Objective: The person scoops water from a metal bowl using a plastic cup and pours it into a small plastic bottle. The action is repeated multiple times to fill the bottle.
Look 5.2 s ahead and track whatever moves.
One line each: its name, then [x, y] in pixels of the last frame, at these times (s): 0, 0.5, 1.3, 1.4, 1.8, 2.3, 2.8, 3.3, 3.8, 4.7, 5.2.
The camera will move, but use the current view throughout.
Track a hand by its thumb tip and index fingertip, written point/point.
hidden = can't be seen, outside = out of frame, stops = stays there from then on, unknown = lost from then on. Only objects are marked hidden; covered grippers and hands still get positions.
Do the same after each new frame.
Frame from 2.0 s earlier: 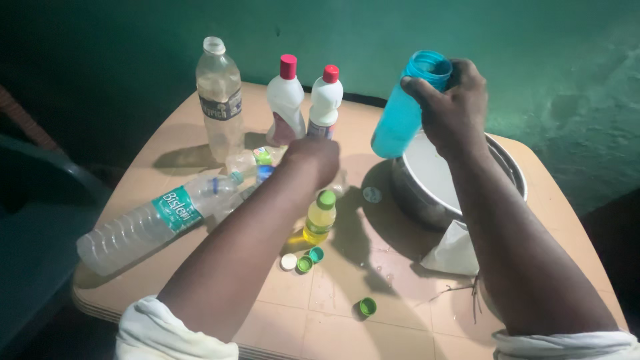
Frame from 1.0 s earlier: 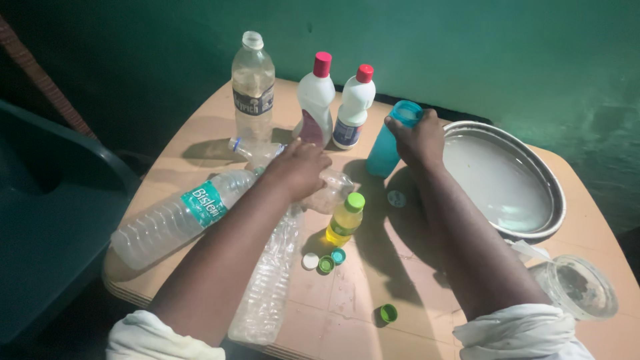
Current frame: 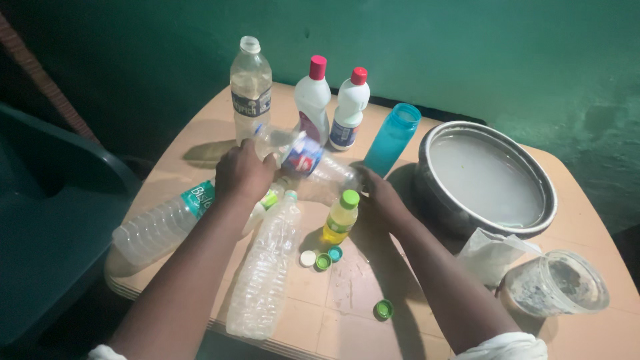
clear Thums Up bottle with blue and red label: [307, 160] [373, 129] [452, 199] [455, 202] [438, 213] [433, 212] [423, 217] [430, 221] [429, 209] stops
translucent plastic mug: [555, 285] [555, 285] [555, 285] [555, 285] [568, 284] [559, 183] [507, 177] [485, 185] [480, 193] [516, 162] [535, 141]
left hand: [274, 156]/[253, 148] [332, 147]/[310, 123] [450, 230]/[415, 163] [446, 233]/[429, 173] [433, 235]/[408, 181] [432, 235]/[405, 183] [455, 185]/[436, 170] [455, 194]/[442, 177] [455, 173]/[436, 165] stops
right hand: [350, 194]/[354, 169] [380, 197]/[394, 171] [547, 288]/[586, 277] [571, 298]/[624, 287] [555, 294]/[578, 295] [545, 223]/[573, 211] [509, 200]/[507, 189] [502, 212]/[490, 187] [492, 213]/[481, 192] [524, 181]/[537, 174] [544, 168]/[559, 167]

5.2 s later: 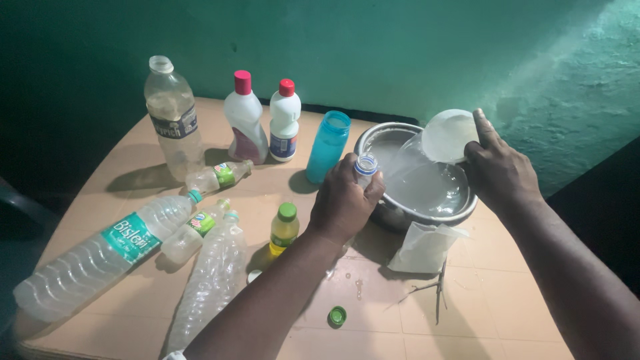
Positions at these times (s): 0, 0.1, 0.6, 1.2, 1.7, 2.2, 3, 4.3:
translucent plastic mug: [450, 138] [452, 137] [462, 128] [434, 159] [420, 175] [413, 184] [423, 172] [467, 115]
right hand: [462, 161]/[474, 159] [464, 159]/[476, 162] [464, 157]/[472, 160] [445, 183]/[450, 180] [435, 197]/[437, 192] [431, 204]/[430, 200] [433, 195]/[438, 187] [468, 148]/[474, 153]

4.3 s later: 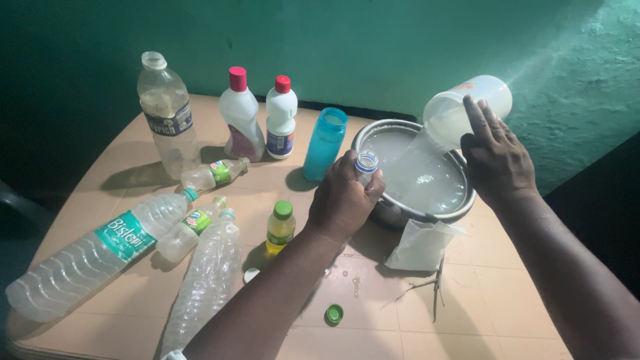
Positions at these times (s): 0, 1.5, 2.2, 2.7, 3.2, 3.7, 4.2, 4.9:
clear Thums Up bottle with blue and red label: [349, 211] [347, 211] [352, 196] [360, 188] stops
translucent plastic mug: [465, 111] [429, 157] [431, 136] [434, 126] [426, 110] [425, 107] [423, 102] [419, 101]
left hand: [379, 173]/[362, 161] [378, 172]/[361, 164] [381, 160]/[365, 154] [389, 157]/[368, 146] [392, 161]/[370, 150] [392, 161]/[372, 153] [392, 163]/[371, 152] [393, 169]/[372, 152]
right hand: [465, 144]/[472, 149] [436, 183]/[443, 175] [434, 167]/[446, 154] [439, 159]/[451, 146] [435, 153]/[445, 140] [437, 150]/[446, 136] [438, 149]/[446, 131] [438, 145]/[443, 129]

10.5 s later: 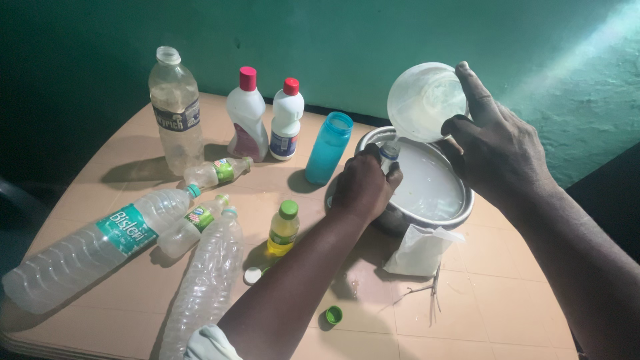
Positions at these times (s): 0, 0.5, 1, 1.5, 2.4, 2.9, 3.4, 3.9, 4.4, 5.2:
translucent plastic mug: [427, 102] [428, 102] [427, 103] [427, 103] [425, 105] [425, 105] [423, 108] [420, 116] [427, 158] [418, 186]
left hand: [399, 171]/[376, 163] [399, 170]/[375, 163] [400, 173]/[376, 162] [399, 172]/[376, 166] [399, 171]/[376, 160] [399, 171]/[375, 161] [400, 171]/[375, 159] [397, 172]/[377, 160] [396, 164]/[378, 149] [396, 164]/[378, 158]
right hand: [440, 144]/[451, 132] [438, 146]/[452, 133] [442, 147]/[452, 133] [438, 147]/[452, 133] [441, 149]/[450, 135] [439, 150]/[451, 138] [442, 151]/[448, 138] [429, 156]/[441, 144] [428, 190]/[438, 183] [430, 211]/[431, 208]

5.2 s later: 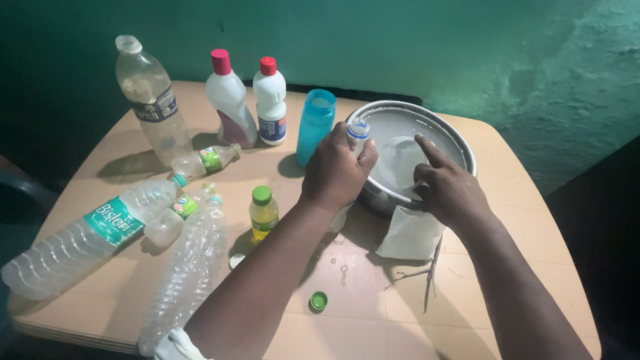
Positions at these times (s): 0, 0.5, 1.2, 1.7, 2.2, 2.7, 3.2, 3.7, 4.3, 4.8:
clear Thums Up bottle with blue and red label: [344, 180] [340, 181] [342, 182] [339, 183] [338, 190] [337, 190] [336, 190] [336, 192] [335, 190] [332, 188]
translucent plastic mug: [406, 163] [403, 167] [417, 153] [421, 157] [420, 160] [422, 158] [422, 158] [423, 157] [434, 130] [452, 106]
left hand: [372, 142]/[355, 137] [371, 144]/[355, 134] [369, 150]/[351, 136] [368, 150]/[351, 144] [370, 159]/[350, 146] [368, 161]/[347, 148] [368, 162]/[348, 148] [366, 162]/[346, 149] [366, 160]/[346, 145] [362, 157]/[343, 146]
right hand: [419, 189]/[421, 186] [416, 196]/[420, 189] [418, 183]/[430, 174] [418, 182]/[430, 173] [418, 180]/[433, 173] [418, 182]/[434, 175] [417, 181]/[433, 175] [419, 179]/[435, 172] [438, 161]/[446, 154] [453, 141]/[459, 141]

